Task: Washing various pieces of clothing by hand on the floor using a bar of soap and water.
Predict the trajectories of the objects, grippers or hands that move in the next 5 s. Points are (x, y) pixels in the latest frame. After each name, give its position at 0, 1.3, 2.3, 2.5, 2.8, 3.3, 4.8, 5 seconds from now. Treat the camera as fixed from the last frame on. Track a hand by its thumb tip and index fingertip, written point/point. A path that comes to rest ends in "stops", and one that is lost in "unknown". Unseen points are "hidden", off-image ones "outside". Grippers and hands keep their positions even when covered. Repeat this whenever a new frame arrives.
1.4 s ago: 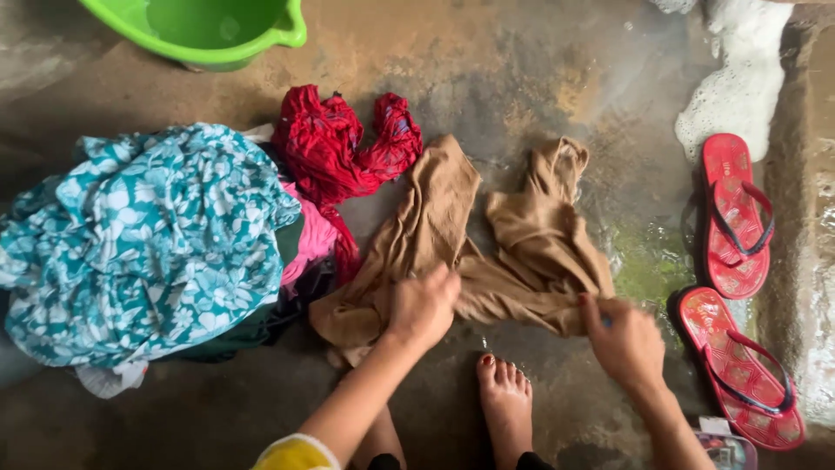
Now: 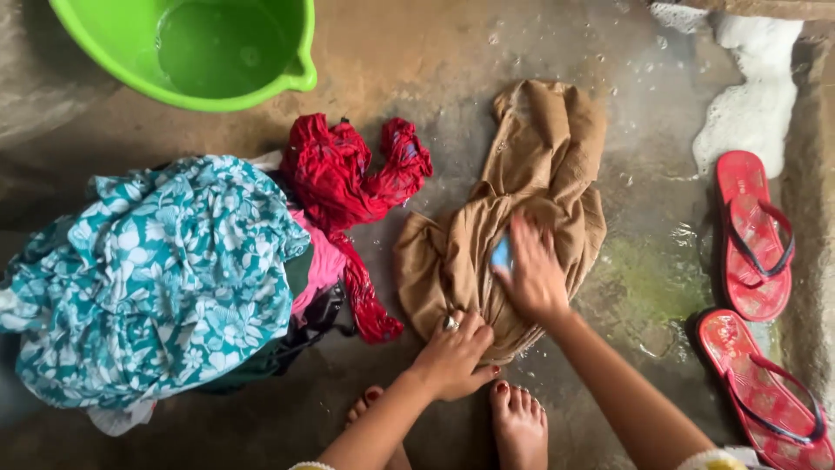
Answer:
tan brown garment: (509, 219) (515, 230) (509, 244) (485, 300) (514, 311) (470, 305) (483, 336) (354, 299)
blue soap bar: (504, 255) (496, 283) (649, 323) stops
left hand: (496, 369)/(486, 333) (489, 289)/(482, 240) (522, 282)/(505, 267) (491, 252)/(477, 249) (515, 232)/(512, 210) (492, 275)/(485, 268) (477, 273)/(460, 284) (328, 240)/(294, 241)
right hand: (496, 259)/(519, 218) (502, 271)/(516, 234) (534, 283)/(541, 258) (516, 262)/(519, 261) (574, 270)/(570, 280) (503, 280)/(504, 266) (477, 297)/(490, 286) (343, 283)/(358, 218)

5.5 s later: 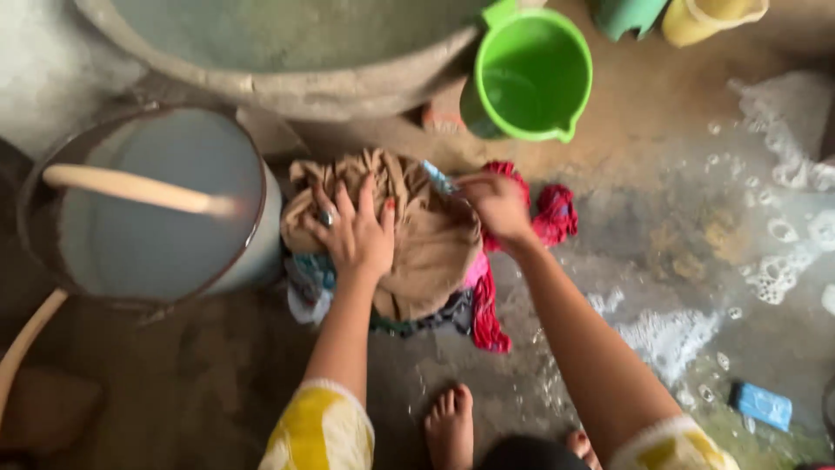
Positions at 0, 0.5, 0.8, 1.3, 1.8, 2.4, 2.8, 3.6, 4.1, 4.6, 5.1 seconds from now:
tan brown garment: (398, 235) (370, 206) stops
red garment: (535, 219) (535, 219) (490, 196) (557, 264) (698, 352) (719, 315) (806, 267) (613, 285) (638, 316) (675, 312) (768, 221)
left hand: (391, 201)/(368, 170) (506, 249)/(508, 216) (505, 250)/(492, 231) (591, 315)/(612, 316) (644, 319)/(650, 291) (686, 267)/(666, 262) (693, 267)/(692, 236) (537, 309)/(559, 282) (608, 333)/(611, 294) (633, 313)/(591, 288) (748, 134)/(750, 139)
right hand: (465, 209)/(453, 186) (529, 275)/(523, 269) (546, 273)/(543, 264) (608, 296)/(597, 294) (786, 364)/(771, 322) (824, 273)/(754, 274) outside (597, 358)/(597, 327) (657, 390)/(665, 364) (723, 341)/(698, 336) outside

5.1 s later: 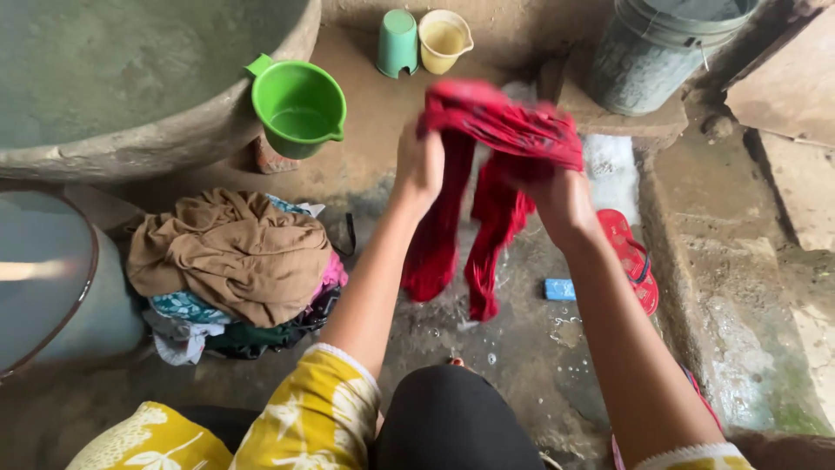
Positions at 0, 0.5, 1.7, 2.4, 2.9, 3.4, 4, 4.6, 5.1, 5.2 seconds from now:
red garment: (485, 170) (440, 271) (431, 241) (431, 241) (431, 241) (431, 241) (445, 251) (446, 244) stops
blue soap bar: (560, 290) (560, 290) (376, 260) (434, 241) (456, 236) (415, 266) (427, 254) (439, 242) (443, 274) (444, 316)
left hand: (439, 121)/(450, 125) (413, 356)/(412, 331) (363, 231)/(374, 237) (401, 213)/(418, 208) (434, 203)/(442, 195) (425, 230)/(426, 225) (444, 282)/(433, 254) (434, 261)/(410, 242) (437, 265)/(417, 243) (436, 275)/(421, 249)
right hand: (532, 159)/(523, 135) (468, 339)/(456, 322) (313, 103)/(311, 99) (399, 223)/(403, 217) (438, 222)/(436, 211) (438, 223)/(423, 220) (447, 249)/(442, 239) (435, 222)/(447, 198) (440, 244)/(447, 217) (443, 289)/(446, 259)

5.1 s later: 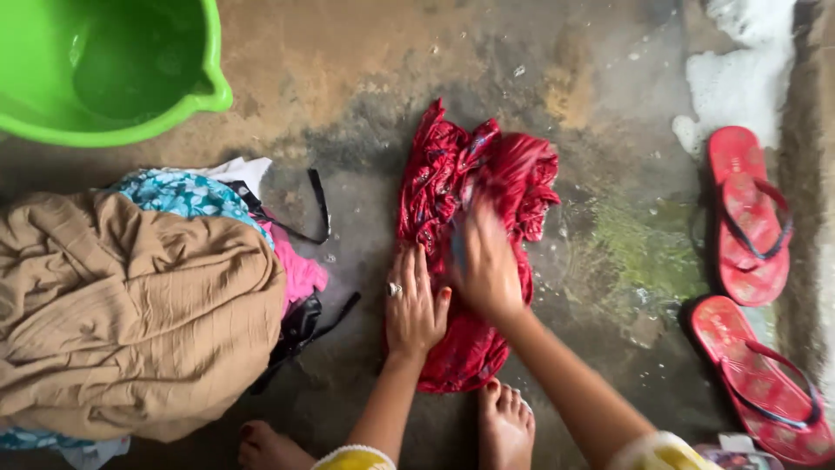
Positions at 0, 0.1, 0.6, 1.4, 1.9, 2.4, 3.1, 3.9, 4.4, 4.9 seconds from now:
red garment: (467, 248) (459, 241) (454, 278) (522, 330) (481, 237) (467, 236) (463, 220) (469, 234) (464, 229) (462, 232)
blue soap bar: (459, 251) (457, 316) (511, 356) outside (614, 304) (536, 289) (458, 273) (426, 228) (455, 246) (452, 264)
left hand: (450, 287)/(419, 246) (449, 296)/(425, 253) (420, 344)/(418, 335) (441, 264)/(442, 258) (452, 362)/(452, 304) (479, 303)/(438, 259) (451, 292)/(415, 254) (455, 293)/(409, 258) (454, 294)/(417, 260) (474, 301)/(429, 255)
right hand: (456, 251)/(470, 209) (457, 328)/(465, 285) (478, 283)/(493, 260) (647, 405)/(625, 381) (635, 253)/(616, 249) (435, 225)/(427, 180) (456, 271)/(453, 235) (414, 240)/(405, 181) (448, 292)/(437, 253) (470, 291)/(436, 253)

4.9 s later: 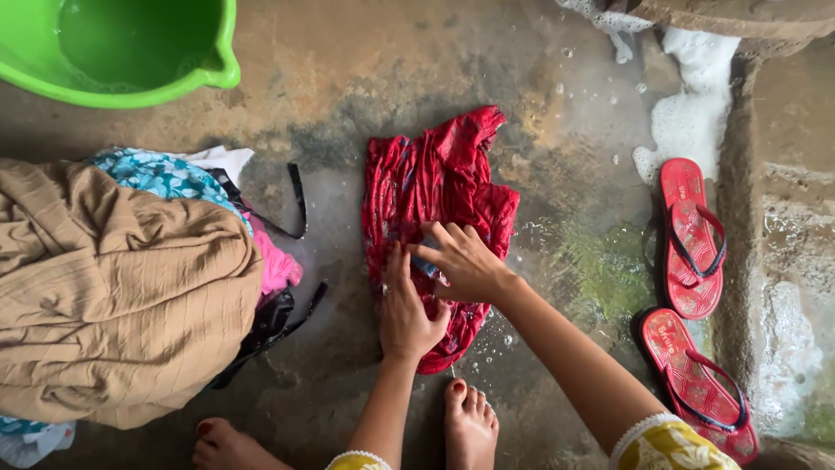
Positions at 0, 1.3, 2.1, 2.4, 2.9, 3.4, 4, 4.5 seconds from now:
red garment: (437, 228) (450, 224) (443, 219) (445, 217) (441, 217) (443, 247) (475, 255) (518, 274)
blue soap bar: (425, 258) hidden hidden hidden (468, 154) (534, 282) (651, 308) (602, 347)
left hand: (444, 296)/(403, 247) (423, 287)/(408, 234) (410, 283)/(397, 231) (414, 280)/(400, 238) (414, 283)/(397, 238) (459, 230)/(467, 215) (448, 191)/(440, 195) (560, 334)/(550, 237)
right hand: (441, 287)/(410, 247) (439, 168)/(442, 158) (412, 142)/(421, 130) (440, 327)/(437, 303) (469, 161)/(475, 150) (512, 281)/(525, 259) (611, 302)/(629, 301) (638, 281)/(631, 271)

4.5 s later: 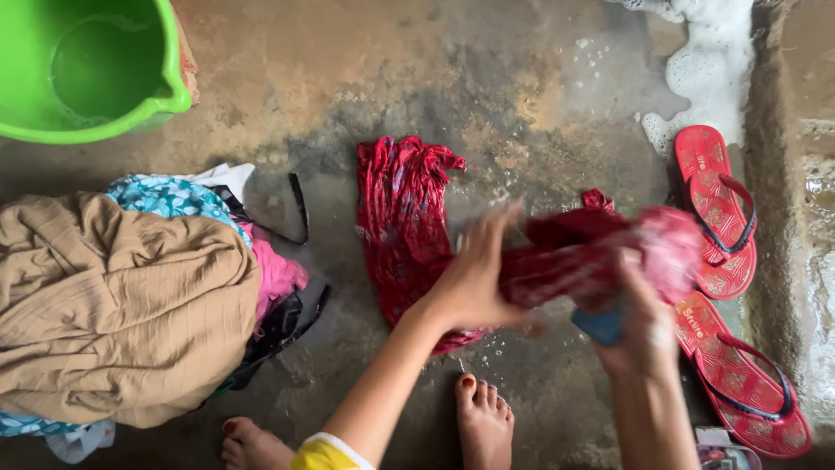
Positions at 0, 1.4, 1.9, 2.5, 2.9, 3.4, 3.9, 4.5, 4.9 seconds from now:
red garment: (502, 261) (486, 221) (483, 220) (482, 215) (481, 219) (483, 224) (487, 215) stops
blue soap bar: (599, 324) (467, 216) (462, 252) (455, 296) (472, 251) (464, 251) (454, 251) (439, 245) (569, 349)
left hand: (544, 314)/(522, 223) (453, 306)/(430, 258) (448, 301)/(427, 253) (450, 292)/(427, 252) (451, 304)/(431, 261) (450, 307)/(428, 268) (452, 300)/(432, 261) (442, 298)/(425, 265) (488, 260)/(447, 214)
right hand: (622, 256)/(616, 246) (455, 219)/(479, 171) (458, 303)/(462, 269) (449, 301)/(455, 266) (469, 142)/(493, 104) (449, 285)/(426, 253) (449, 249)/(449, 217) (425, 250)/(421, 225) (556, 337)/(560, 318)

